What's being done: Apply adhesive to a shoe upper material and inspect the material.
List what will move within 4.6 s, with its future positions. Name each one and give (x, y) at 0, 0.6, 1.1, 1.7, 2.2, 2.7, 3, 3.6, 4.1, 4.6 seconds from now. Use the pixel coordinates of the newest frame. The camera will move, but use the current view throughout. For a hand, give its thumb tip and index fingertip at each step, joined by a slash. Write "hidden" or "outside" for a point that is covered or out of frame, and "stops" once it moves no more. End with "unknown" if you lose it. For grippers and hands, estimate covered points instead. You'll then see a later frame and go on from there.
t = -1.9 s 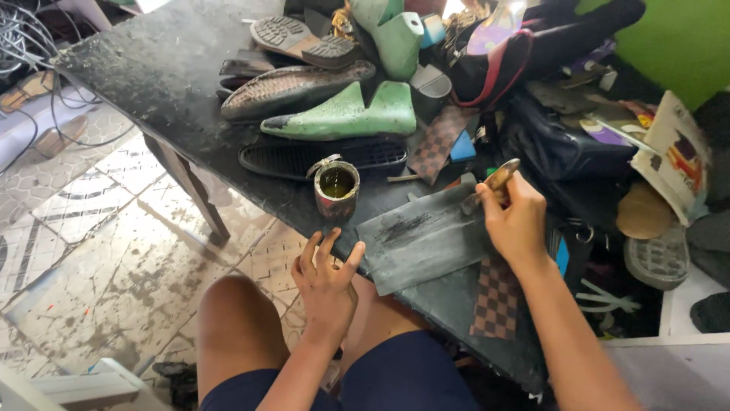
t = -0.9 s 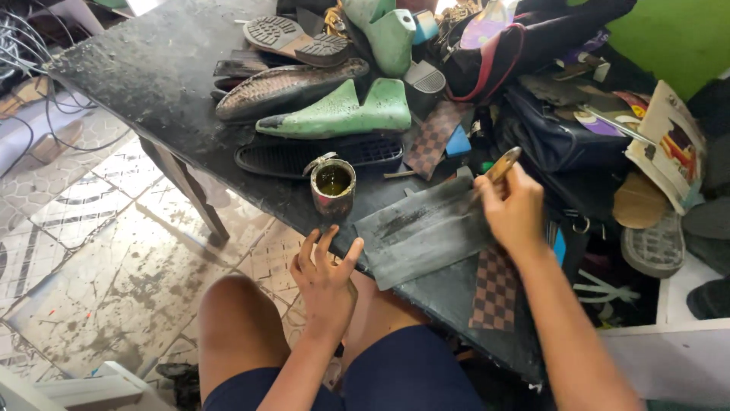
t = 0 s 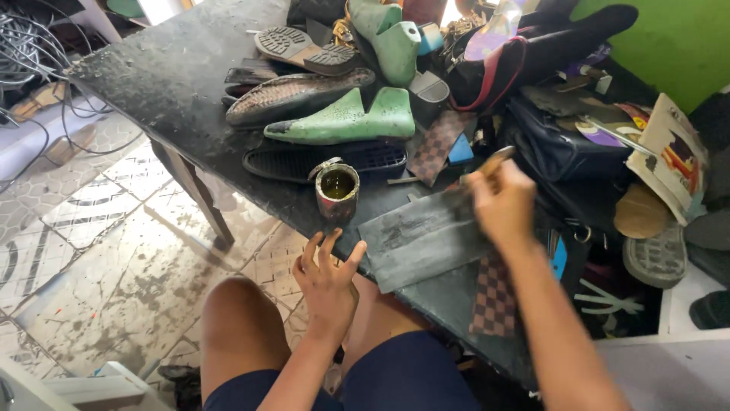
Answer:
wooden-handled glue brush: (485, 172) (517, 168) (520, 172) (517, 172) (508, 171) (436, 168) (357, 185) (239, 103) (191, 86) (200, 79)
small glue can: (338, 194) (338, 194) (338, 194) (338, 194) (342, 194) (348, 195) (344, 196) (228, 115) (193, 103) (206, 100)
round metal can lid: (324, 166) (324, 166) (327, 148) (346, 185) (343, 182) (347, 184) hidden hidden hidden hidden
left hand: (339, 271)/(363, 247) (313, 249)/(293, 216) (285, 144)/(285, 136) (315, 166)/(306, 146) (333, 183)/(335, 159) (351, 200)/(328, 165) (362, 214)/(336, 171) (258, 124)/(213, 100) (224, 121)/(183, 98) (332, 261)/(327, 253)
right hand: (468, 176)/(479, 178) (512, 165)/(523, 160) (507, 167)/(516, 160) (502, 168)/(511, 160) (494, 170)/(502, 163) (429, 181)/(439, 156) (361, 213)/(359, 178) (441, 197)/(448, 151) (517, 170)/(529, 146) (501, 179)/(496, 177)

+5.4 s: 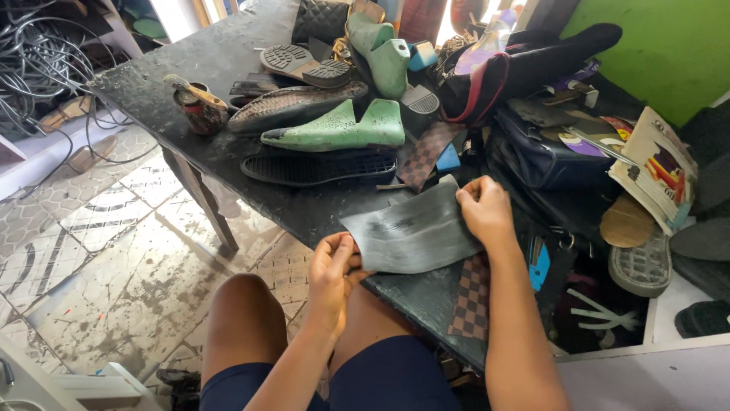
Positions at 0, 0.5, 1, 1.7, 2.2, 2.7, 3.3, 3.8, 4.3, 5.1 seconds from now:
dark grey shoe upper material: (413, 232) (389, 230) (366, 263) (367, 249) (381, 249) (396, 249) (403, 245) stops
brown checkered leather strip: (472, 297) (472, 297) (472, 297) (472, 297) (472, 297) (472, 297) (472, 297) (472, 297) (530, 315) (437, 290)
left hand: (346, 240)/(355, 237) (306, 247)/(320, 257) (276, 268)/(323, 255) (271, 291)/(315, 264) (323, 278)/(335, 256) (339, 270)/(341, 252) (337, 282)/(345, 277) (336, 286)/(333, 281) (368, 297)/(389, 298) (416, 309)/(410, 271)
right hand: (460, 192)/(467, 193) (437, 195)/(433, 178) (403, 210)/(396, 200) (392, 197)/(379, 183) (390, 195)/(376, 179) (461, 174)/(453, 172) (559, 166)/(559, 155) (463, 320)/(481, 290) (535, 338)/(531, 328) (442, 247)/(443, 236)

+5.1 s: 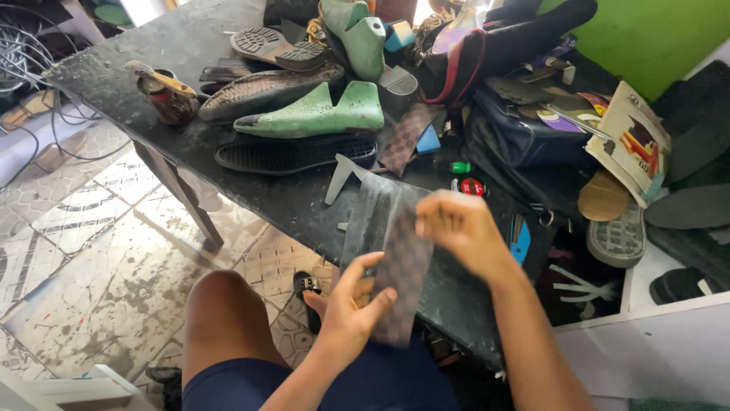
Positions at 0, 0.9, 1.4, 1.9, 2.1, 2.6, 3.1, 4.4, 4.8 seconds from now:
brown checkered leather strip: (403, 272) (407, 228) (407, 219) (408, 218) (410, 218) (486, 206) (456, 222) (457, 256) (457, 256)
left hand: (394, 293)/(388, 256) (396, 285)/(395, 270) (386, 280)/(403, 262) (387, 282)/(404, 269) (392, 288)/(407, 271) (357, 278)/(354, 258) (312, 265)/(308, 256) (370, 279)/(380, 242) (333, 244)/(370, 219)
right hand: (418, 230)/(420, 219) (420, 196)/(420, 190) (418, 192)/(419, 186) (423, 190)/(426, 186) (426, 188)/(428, 185) (494, 171)/(486, 161) (460, 178)/(458, 172) (433, 182)/(430, 178) (439, 177)/(437, 174)

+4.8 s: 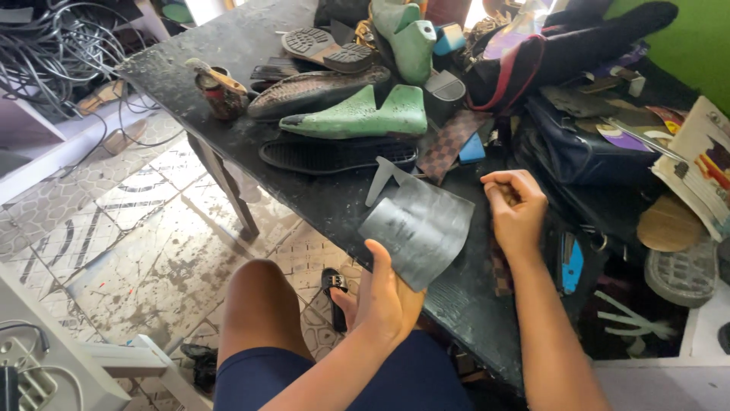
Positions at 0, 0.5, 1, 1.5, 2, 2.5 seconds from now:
dark grey shoe upper material: (419, 229) (420, 246) (405, 261) (404, 261) (396, 235) (415, 245)
left hand: (373, 244)/(411, 221) (350, 248)/(406, 237) (300, 233)/(382, 221) (271, 226)/(382, 202) (264, 216)/(362, 188) (339, 236)/(381, 220)
right hand: (488, 184)/(486, 181) (488, 183)/(485, 181) (467, 192)/(458, 195) (461, 202)/(448, 200) (482, 192)/(475, 184) (456, 191)/(439, 185)

